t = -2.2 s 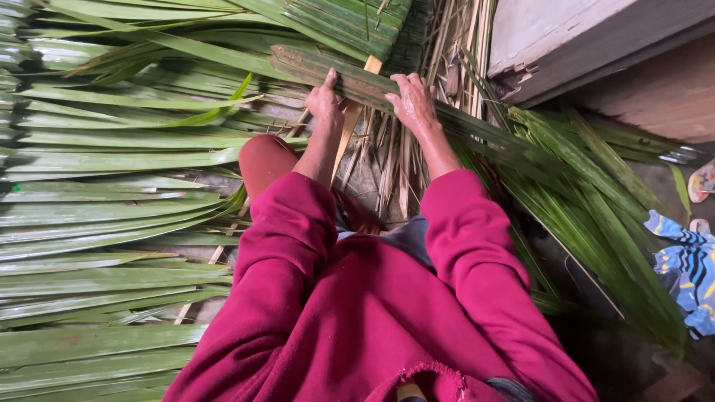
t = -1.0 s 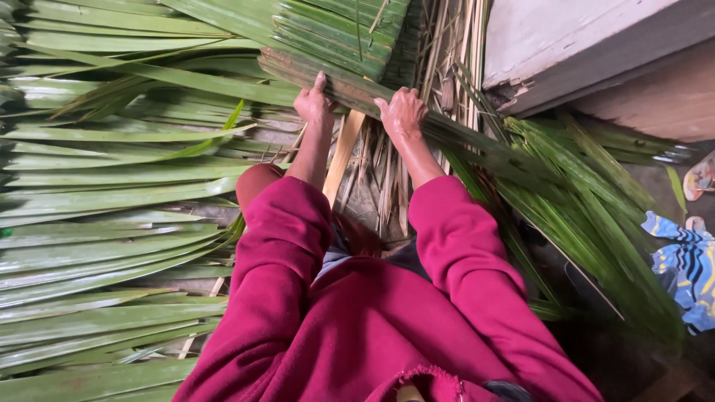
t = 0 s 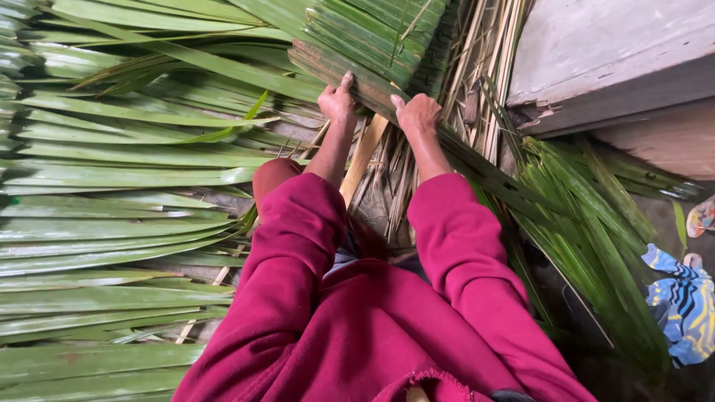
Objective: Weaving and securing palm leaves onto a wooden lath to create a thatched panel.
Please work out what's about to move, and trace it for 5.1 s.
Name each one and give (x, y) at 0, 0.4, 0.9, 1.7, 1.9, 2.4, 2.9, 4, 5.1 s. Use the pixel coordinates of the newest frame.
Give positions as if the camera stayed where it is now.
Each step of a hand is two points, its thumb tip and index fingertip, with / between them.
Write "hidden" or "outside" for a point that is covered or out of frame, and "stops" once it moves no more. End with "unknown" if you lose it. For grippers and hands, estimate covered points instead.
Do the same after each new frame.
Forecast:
long palm leaf with brown end: (385, 99) (384, 98) (382, 97) (381, 98) (373, 92) (365, 89) (361, 89) (357, 78) (308, 75)
left hand: (347, 75)/(347, 83) (348, 76)/(348, 83) (347, 72)/(346, 83) (361, 78)/(353, 88) (381, 96)/(372, 108) (378, 95)/(370, 104) (379, 93)/(369, 101) (354, 69)/(346, 80) (333, 68)/(317, 82)
right hand: (395, 97)/(411, 116) (393, 94)/(412, 114) (390, 92)/(412, 115) (387, 94)/(410, 112) (394, 98)/(411, 108) (390, 96)/(409, 105) (392, 95)/(408, 102) (390, 88)/(397, 97) (397, 96)/(400, 105)

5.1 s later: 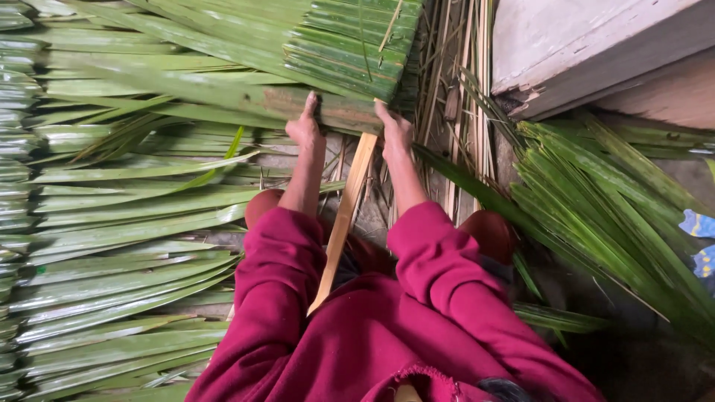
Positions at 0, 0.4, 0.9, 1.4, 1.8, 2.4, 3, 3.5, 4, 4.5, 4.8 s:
long palm leaf with brown end: (290, 104) (284, 111) (286, 99) (285, 99) (287, 103) (283, 115) (286, 105) (276, 106) (277, 109) (275, 109) (281, 98)
left hand: (313, 92)/(302, 107) (310, 99)/(304, 112) (314, 92)/(307, 108) (313, 90)/(307, 107) (316, 95)/(309, 106) (313, 101)/(310, 114) (315, 97)/(311, 111) (316, 101)/(313, 115) (315, 101)/(313, 112) (314, 98)/(315, 114) (323, 89)/(322, 106)
right hand: (378, 106)/(385, 114) (388, 106)/(395, 106) (388, 106)/(396, 106) (382, 100)/(397, 84) (388, 101)/(389, 101) (392, 109)/(393, 107) (389, 108)/(390, 110) (372, 108)/(385, 90) (388, 99)/(392, 87) (374, 103)/(375, 88) (349, 112)/(356, 93)

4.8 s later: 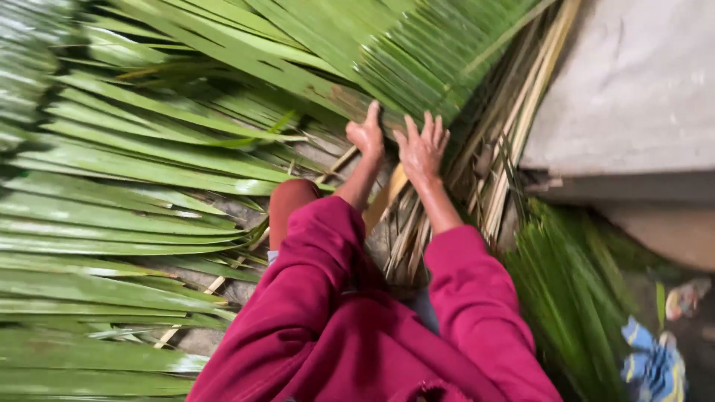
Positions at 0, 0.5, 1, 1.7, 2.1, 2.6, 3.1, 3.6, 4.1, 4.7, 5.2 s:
long palm leaf with brown end: (338, 99) (339, 105) (343, 94) (355, 99) (346, 98) (350, 95) (352, 93) (357, 91) (358, 94) (359, 93) (353, 90)
thatched palm panel on wooden lath: (433, 58) (433, 58) (433, 58) (433, 58) (433, 58) (426, 72) (420, 70) (427, 73) (432, 72) (434, 71) (424, 72)
thin stitching strip: (503, 40) (503, 40) (503, 40) (503, 40) (503, 40) (503, 40) (503, 40) (503, 40) (492, 59) (526, 86) (501, 86)
left hand: (379, 104)/(370, 119) (375, 108)/(364, 123) (374, 103)/(363, 110) (377, 104)/(365, 112) (373, 99)/(360, 107) (387, 96)/(364, 105) (421, 123)/(404, 128) (417, 123)/(410, 130) (419, 125)/(414, 134) (420, 124)/(408, 144) (416, 127)/(404, 131)
right hand: (398, 133)/(409, 118) (400, 133)/(425, 125) (411, 146)/(440, 135) (428, 153)/(431, 150) (431, 143)/(435, 144) (427, 130)/(437, 133) (427, 127)/(437, 130) (448, 112)/(467, 102) (449, 83)/(457, 88) (455, 111)/(455, 112) (438, 113)/(440, 115)

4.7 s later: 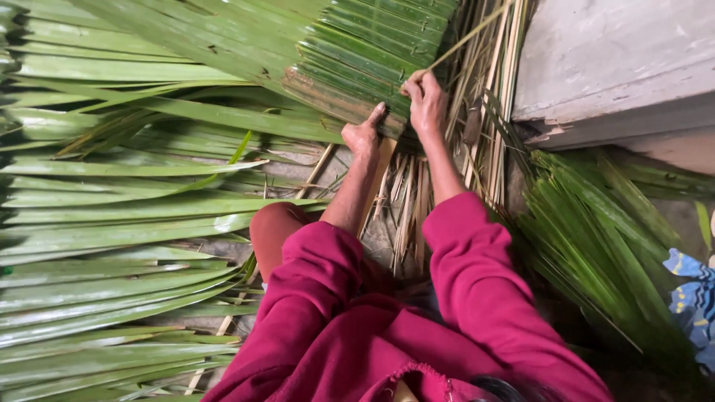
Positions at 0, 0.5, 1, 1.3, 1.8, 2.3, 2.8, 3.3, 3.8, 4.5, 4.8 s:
thin stitching strip: (460, 42) (439, 47) (423, 43) (415, 43) (403, 41) (410, 37) (384, 59) (399, 57) (405, 50) (404, 63) (411, 62)
left hand: (379, 105)/(373, 128) (378, 108)/(367, 116) (379, 108)/(367, 112) (377, 107)/(367, 113) (376, 101)/(364, 104) (377, 98)/(365, 103) (376, 97)/(365, 103) (376, 96)/(364, 103) (375, 99)/(363, 105) (376, 100)/(362, 107) (371, 107)/(360, 112)
right hand: (408, 83)/(408, 84) (388, 91)/(392, 92) (382, 96)/(390, 97) (382, 99)/(391, 97) (419, 96)/(423, 89) (398, 113)/(395, 101) (407, 124)/(409, 120) (382, 128)/(382, 119) (386, 120)/(384, 114) (393, 115)/(389, 114) (371, 118)/(374, 109)

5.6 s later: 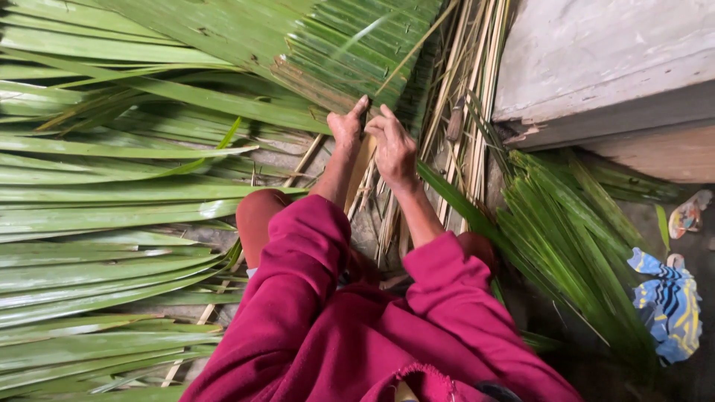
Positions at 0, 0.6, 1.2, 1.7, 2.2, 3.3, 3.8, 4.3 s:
thin stitching strip: (413, 51) (449, 65) (426, 63) (394, 62) (386, 67) (382, 68) (384, 71) (386, 75)
left hand: (366, 100)/(353, 102) (362, 94)/(356, 112) (362, 94)/(360, 112) (360, 96)/(359, 116) (361, 95)/(355, 116) (367, 93)/(354, 105) (363, 99)/(354, 108) (365, 94)/(350, 110)
right hand: (369, 124)/(369, 125) (532, 31)/(536, 17) (489, 38)/(484, 34) (407, 29)/(404, 30) (387, 92)/(391, 81) (358, 114)/(363, 111) (357, 112)/(363, 112) (356, 114)/(358, 113)

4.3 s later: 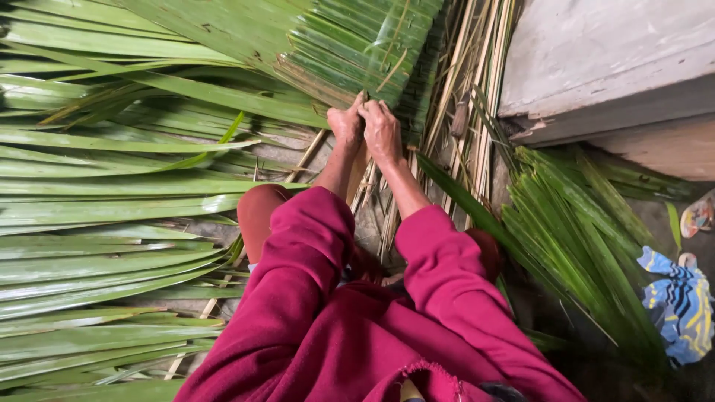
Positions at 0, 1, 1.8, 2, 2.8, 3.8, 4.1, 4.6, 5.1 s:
thatched palm panel on wooden lath: (364, 44) (367, 42) (365, 38) (362, 39) (362, 45) (360, 44) (349, 54) stops
thin stitching strip: (391, 70) (389, 84) (366, 108) (364, 108) (357, 119) (352, 120) (352, 120) hidden hidden
left hand: (369, 89)/(353, 105) (351, 101)/(356, 115) (346, 112)/(363, 99) (365, 98)/(351, 113) (366, 93)/(353, 109) (348, 92)/(345, 114) (294, 120)/(305, 124) (290, 125)/(298, 128) (278, 134)/(290, 129)
right hand: (359, 110)/(361, 109) (362, 116)/(364, 123) (352, 119)/(355, 112) (354, 121)/(360, 124) (341, 157)/(349, 158) (354, 151)/(361, 131) (451, 178)/(448, 174) (475, 185)/(475, 180) (451, 186)/(449, 185)

